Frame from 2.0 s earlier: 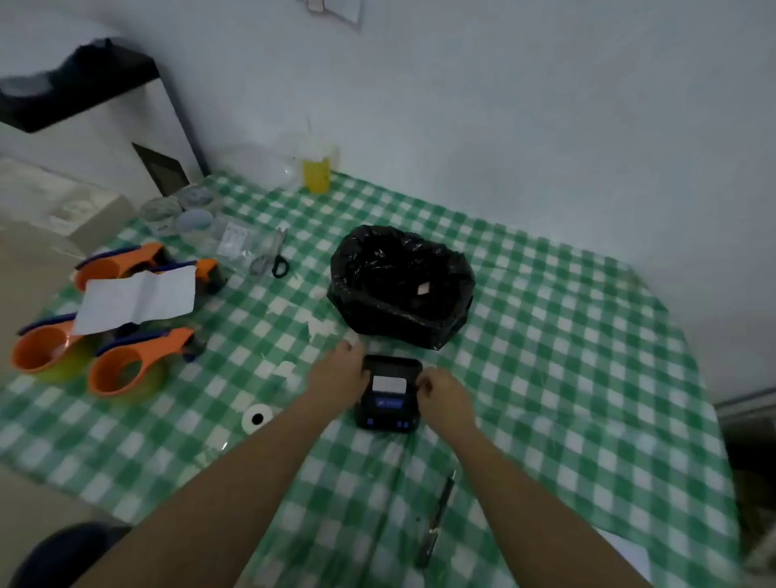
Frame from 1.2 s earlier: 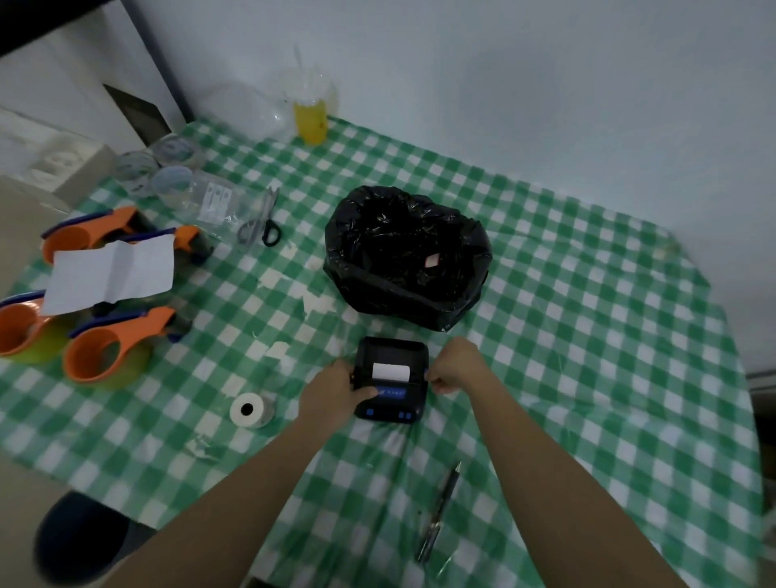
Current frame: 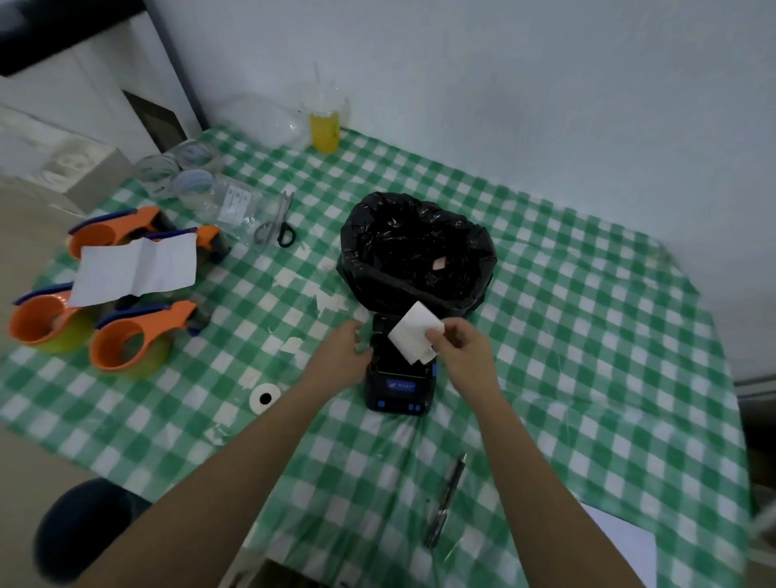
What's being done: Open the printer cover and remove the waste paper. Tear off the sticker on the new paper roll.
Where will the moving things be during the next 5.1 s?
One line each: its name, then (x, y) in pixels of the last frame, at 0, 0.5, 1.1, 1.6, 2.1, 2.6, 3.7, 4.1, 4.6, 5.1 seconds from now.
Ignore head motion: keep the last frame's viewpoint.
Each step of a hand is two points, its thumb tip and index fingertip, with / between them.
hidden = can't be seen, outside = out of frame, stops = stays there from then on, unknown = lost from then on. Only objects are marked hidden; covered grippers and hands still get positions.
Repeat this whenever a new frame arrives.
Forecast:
white waste paper remnant: (416, 332) (410, 255) (394, 276) (394, 276) (394, 276) hidden hidden hidden hidden hidden
full white paper roll: (267, 399) (269, 399) (272, 399) (332, 360) (361, 336) (372, 334) (367, 345) stops
red-bordered white sticker: hidden hidden hidden (339, 356) (366, 326) (374, 333) (371, 350) (372, 350) (380, 348) (380, 345)
left hand: (372, 346)/(360, 323) (350, 292)/(348, 287) (275, 415)/(273, 381) (338, 370)/(340, 331) (357, 300)/(375, 307) (370, 308)/(379, 299) (371, 328)/(383, 310) (373, 327)/(383, 302) stops
right hand: (429, 331)/(430, 337) (420, 257)/(429, 240) (334, 364)/(327, 362) (357, 348)/(345, 342) (385, 316)/(373, 311) (383, 315)/(372, 312) (380, 330)/(381, 330) (382, 328)/(381, 326) (394, 321)/(379, 327) (398, 321)/(388, 329)

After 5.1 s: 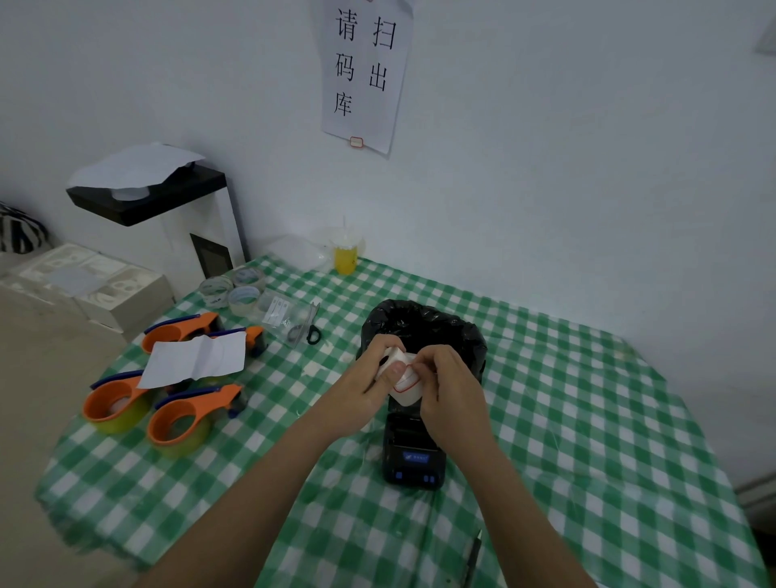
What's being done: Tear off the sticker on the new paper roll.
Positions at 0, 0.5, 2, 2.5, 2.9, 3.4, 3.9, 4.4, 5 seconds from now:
full white paper roll: (404, 377) (404, 377) (419, 366) (419, 367) (417, 367) (412, 368) (414, 374) stops
red-bordered white sticker: (409, 379) (408, 378) (409, 365) (410, 371) (413, 366) (409, 364) (412, 368) (413, 372) (416, 374)
left hand: (403, 360)/(412, 352) (403, 359)/(412, 353) (408, 343)/(412, 347) (414, 349)/(420, 355) (417, 343)/(423, 347) (406, 340)/(417, 345) (404, 346)/(413, 352) (405, 353)/(412, 358) (403, 359)/(408, 363)
right hand: (420, 364)/(413, 370) (420, 364)/(415, 370) (425, 357)/(420, 345) (428, 359)/(424, 346) (433, 356)/(421, 348) (431, 354)/(415, 352) (433, 356)/(417, 357) (434, 360)/(420, 362) (438, 363)/(426, 366)

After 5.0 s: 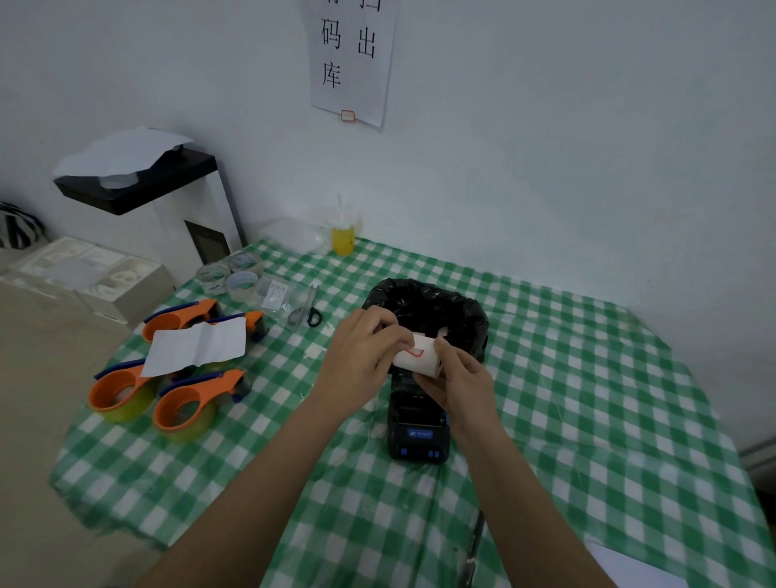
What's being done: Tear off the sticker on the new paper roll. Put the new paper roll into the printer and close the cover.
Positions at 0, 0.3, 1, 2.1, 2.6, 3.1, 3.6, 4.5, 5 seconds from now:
full white paper roll: (417, 354) (417, 353) (418, 350) (420, 349) (450, 358) (463, 336) (466, 324) (433, 389) (423, 372)
red-bordered white sticker: (415, 352) (413, 349) (409, 346) (400, 335) (396, 313) (413, 316) hidden hidden hidden
left hand: (401, 336)/(407, 341) (400, 338)/(404, 342) (394, 334)/(401, 338) (385, 332)/(396, 334) (382, 317)/(387, 311) (408, 315)/(407, 308) (406, 330)/(415, 328) (430, 396)/(427, 364) (431, 389)/(421, 356)
right hand: (438, 339)/(425, 344) (438, 339)/(426, 342) (438, 338)/(430, 339) (441, 339)/(435, 341) (466, 352)/(463, 353) (478, 331)/(477, 333) (480, 319)/(480, 321) (450, 387)/(441, 384) (438, 380)/(438, 388)

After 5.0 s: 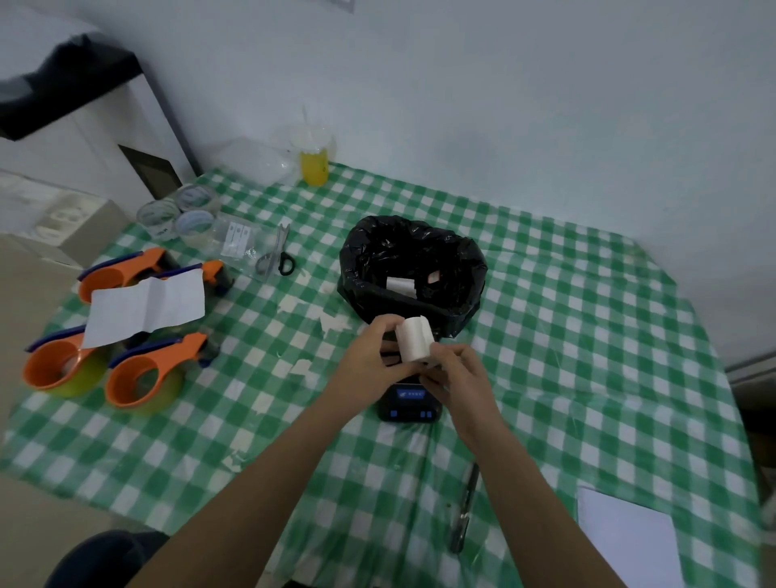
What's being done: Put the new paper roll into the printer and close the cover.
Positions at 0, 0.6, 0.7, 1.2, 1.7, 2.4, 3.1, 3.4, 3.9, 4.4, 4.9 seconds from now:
full white paper roll: (415, 339) (405, 366) (405, 365) (413, 363) (413, 360) (408, 366) (407, 362) (409, 364) (409, 379) stops
left hand: (424, 360)/(411, 321) (402, 373)/(418, 336) (401, 373)/(416, 336) (406, 361)/(409, 344) (407, 367)/(406, 343) (394, 368)/(385, 367) (398, 366)/(388, 370) (377, 363)/(393, 334) (374, 383)/(384, 378) (383, 376)/(397, 361) (385, 374)/(397, 359)
right hand: (432, 348)/(432, 358) (417, 369)/(393, 343) (415, 367)/(394, 339) (411, 374)/(414, 350) (413, 375)/(419, 348) (408, 372)/(416, 352) (417, 372)/(417, 374) (419, 373)/(418, 380) (419, 378)/(419, 379) (438, 381)/(423, 357) (428, 370)/(448, 372)

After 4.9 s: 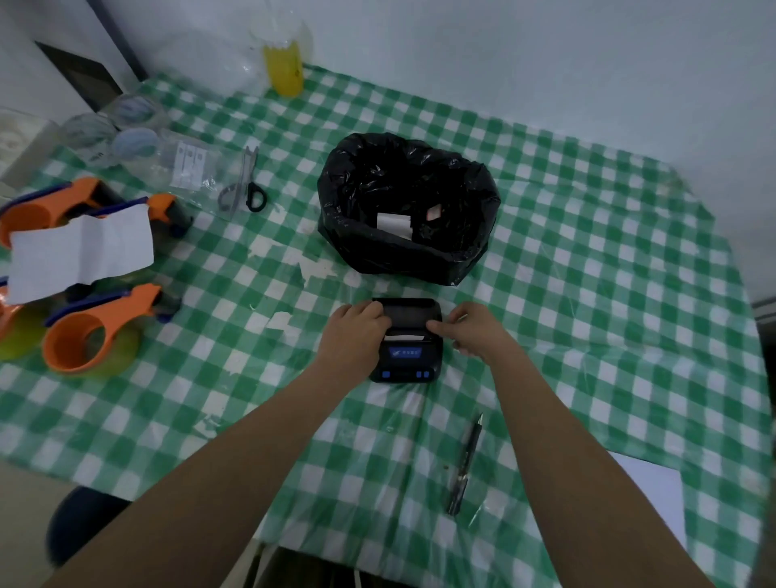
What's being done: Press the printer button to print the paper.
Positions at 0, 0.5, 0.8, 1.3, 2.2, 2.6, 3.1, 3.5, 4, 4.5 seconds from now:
left hand: (375, 331)/(390, 313) (370, 315)/(367, 312) (383, 323)/(362, 330) (372, 344)/(366, 338) (385, 375)/(372, 348) stops
right hand: (426, 324)/(450, 327) (425, 324)/(448, 326) (428, 324)/(449, 331) (446, 341)/(454, 352) (447, 379)/(442, 385) (450, 382)/(444, 386) (449, 382)/(443, 387) (444, 385)/(439, 391) stops

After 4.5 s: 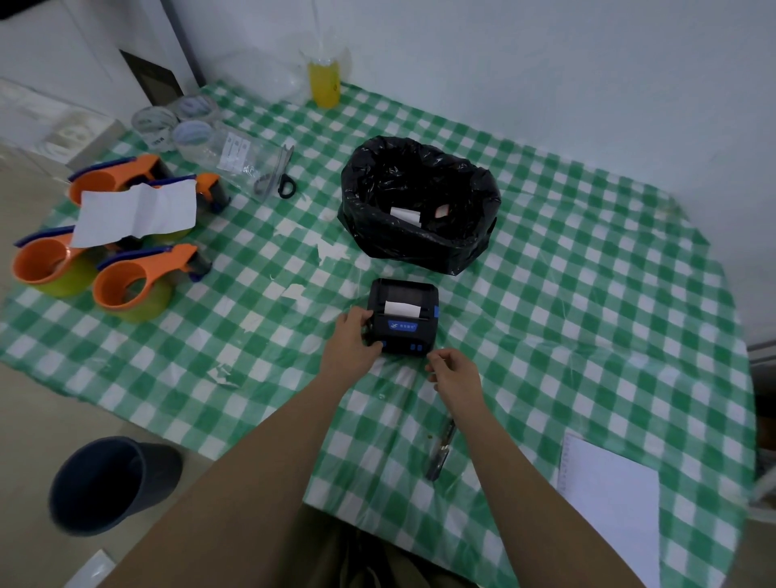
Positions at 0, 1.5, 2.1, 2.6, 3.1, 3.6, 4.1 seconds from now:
left hand: (381, 342)/(370, 316) (366, 339)/(368, 313) (361, 348)/(366, 333) (361, 344)/(365, 331) (360, 345)/(365, 332) stops
right hand: (433, 354)/(428, 360) (431, 350)/(432, 350) (424, 348)/(433, 334) (423, 348)/(432, 338) (425, 345)/(435, 333) (433, 349)/(437, 340) (434, 351)/(437, 343)

